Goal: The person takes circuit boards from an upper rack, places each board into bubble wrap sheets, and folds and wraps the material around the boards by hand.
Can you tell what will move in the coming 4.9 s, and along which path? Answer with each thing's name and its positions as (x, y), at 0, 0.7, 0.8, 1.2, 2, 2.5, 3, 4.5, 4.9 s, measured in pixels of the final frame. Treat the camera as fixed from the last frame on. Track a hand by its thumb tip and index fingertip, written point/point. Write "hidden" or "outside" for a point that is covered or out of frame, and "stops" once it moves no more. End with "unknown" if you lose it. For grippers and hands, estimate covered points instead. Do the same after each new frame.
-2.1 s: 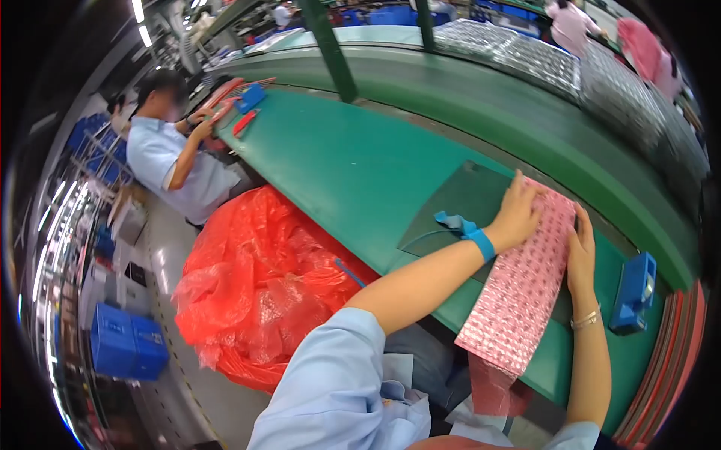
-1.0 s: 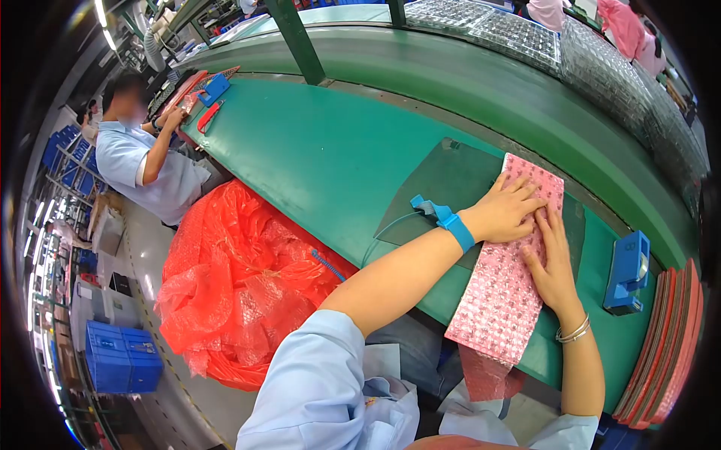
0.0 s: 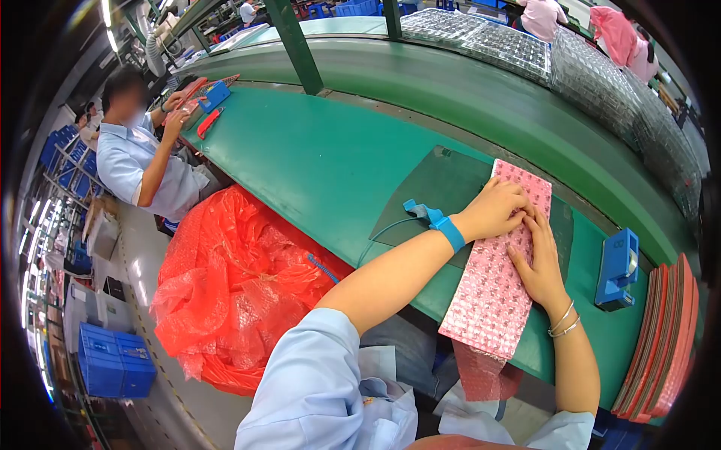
left hand: (522, 217)/(525, 214) (521, 208)/(523, 208) (526, 209)/(527, 207) (531, 191)/(527, 182) (518, 187)/(520, 174) (500, 183)/(501, 176) (502, 190)/(498, 183) stops
right hand: (513, 250)/(525, 216) (534, 254)/(529, 234) (531, 254)/(530, 237) (536, 251)/(536, 243) (532, 226)/(535, 216) (538, 225)/(540, 217) stops

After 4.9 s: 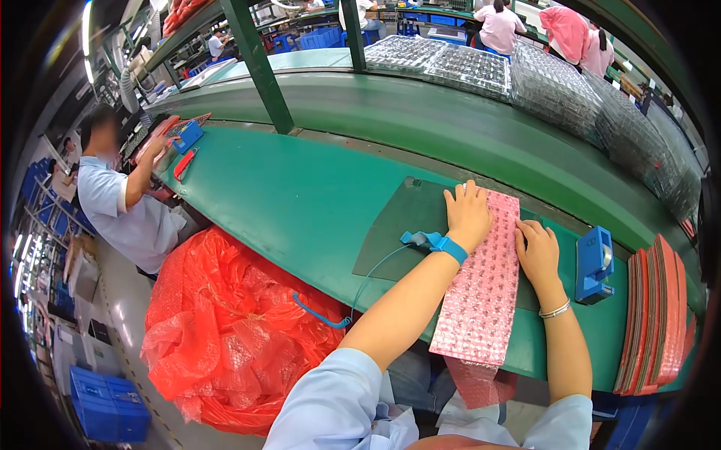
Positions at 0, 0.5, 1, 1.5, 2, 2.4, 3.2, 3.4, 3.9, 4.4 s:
circuit boards in pink bubble wrap: (482, 277) (482, 275) (484, 259) (482, 267) (482, 267) (480, 274) stops
left hand: (483, 205)/(477, 193) (484, 206)/(477, 193) (525, 308)/(567, 278) (528, 412)/(561, 443) outside (479, 214)/(483, 191) (480, 218)/(476, 184) (476, 210)/(467, 182) (468, 207)/(466, 179) (472, 209)/(471, 175)
right hand: (520, 232)/(521, 223) (520, 231)/(519, 221) (519, 233)/(521, 221) (521, 233)/(521, 222) (520, 233)/(521, 222) (520, 234)/(521, 220) (514, 234)/(525, 214) (521, 232)/(520, 216) (538, 227)/(530, 214) (515, 235)/(516, 242)

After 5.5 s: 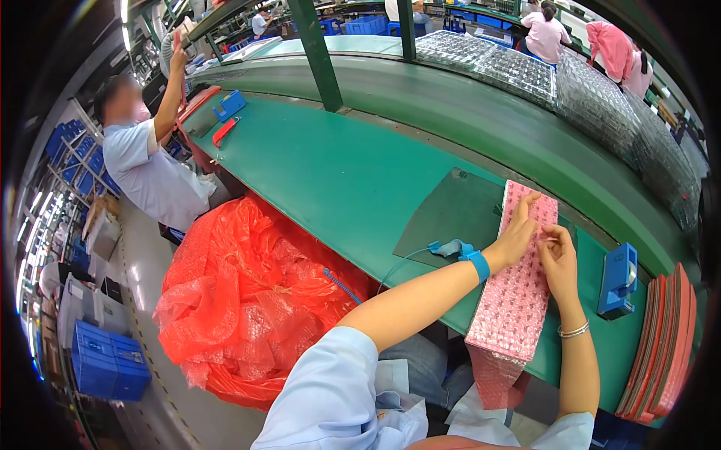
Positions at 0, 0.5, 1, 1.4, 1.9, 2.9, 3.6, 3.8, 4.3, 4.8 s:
left hand: (530, 224)/(537, 194) (532, 240)/(545, 219) (527, 250)/(535, 244) (527, 251)/(535, 245) (525, 250)/(534, 247) (525, 255)/(539, 255) (525, 258)/(541, 255) (528, 257)/(541, 251) (528, 257)/(540, 250) (528, 258)/(544, 255)
right hand: (544, 240)/(543, 236) (538, 255)/(538, 248) (533, 263)/(536, 259) (531, 263)/(536, 261) (549, 269)/(551, 262) (557, 275)/(553, 264) (553, 280)/(551, 264) (560, 277)/(557, 258) stops

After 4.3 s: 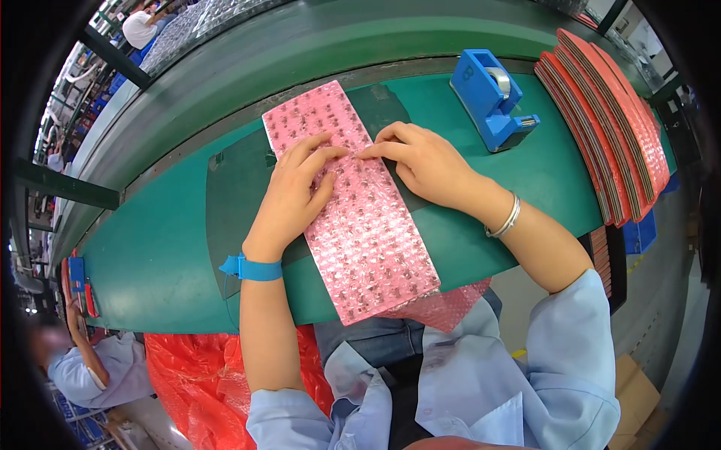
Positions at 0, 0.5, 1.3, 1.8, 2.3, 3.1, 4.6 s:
left hand: (331, 178)/(340, 156) (332, 179)/(349, 156) (335, 182)/(359, 155) stops
right hand: (396, 157)/(369, 151) (395, 157)/(371, 150) (399, 155)/(380, 150) (397, 157)/(383, 152) (395, 158)/(378, 151) (374, 125)/(354, 123) (381, 133)/(362, 120)

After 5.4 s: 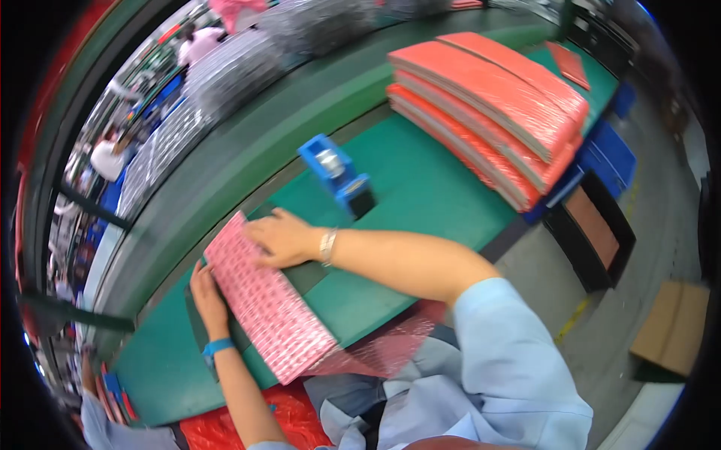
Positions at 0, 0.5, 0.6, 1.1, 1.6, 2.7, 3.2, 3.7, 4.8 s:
left hand: (208, 276)/(212, 267) (196, 280)/(200, 272) (203, 274)/(203, 268) (191, 240)/(194, 233) (198, 239)/(201, 234) (207, 253)/(202, 243) (215, 252)/(212, 243) stops
right hand: (256, 261)/(246, 233) (258, 265)/(250, 239) (259, 266)/(250, 240) (256, 264)/(238, 246) (245, 263)/(233, 240) (249, 265)/(235, 252) (250, 266)/(235, 253) unknown

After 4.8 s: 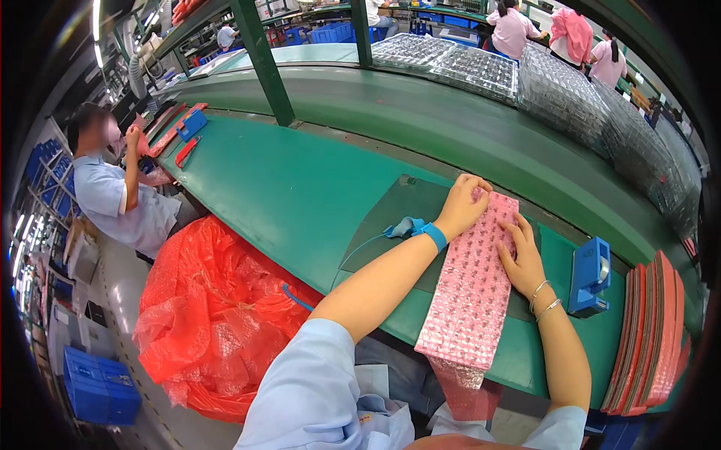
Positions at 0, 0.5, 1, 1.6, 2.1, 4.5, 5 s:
right hand: (501, 247)/(503, 224) (500, 246)/(502, 224) (497, 247)/(503, 227) (498, 245)/(503, 224) (499, 244)/(500, 221) (493, 230)/(494, 212) (498, 237)/(501, 219)

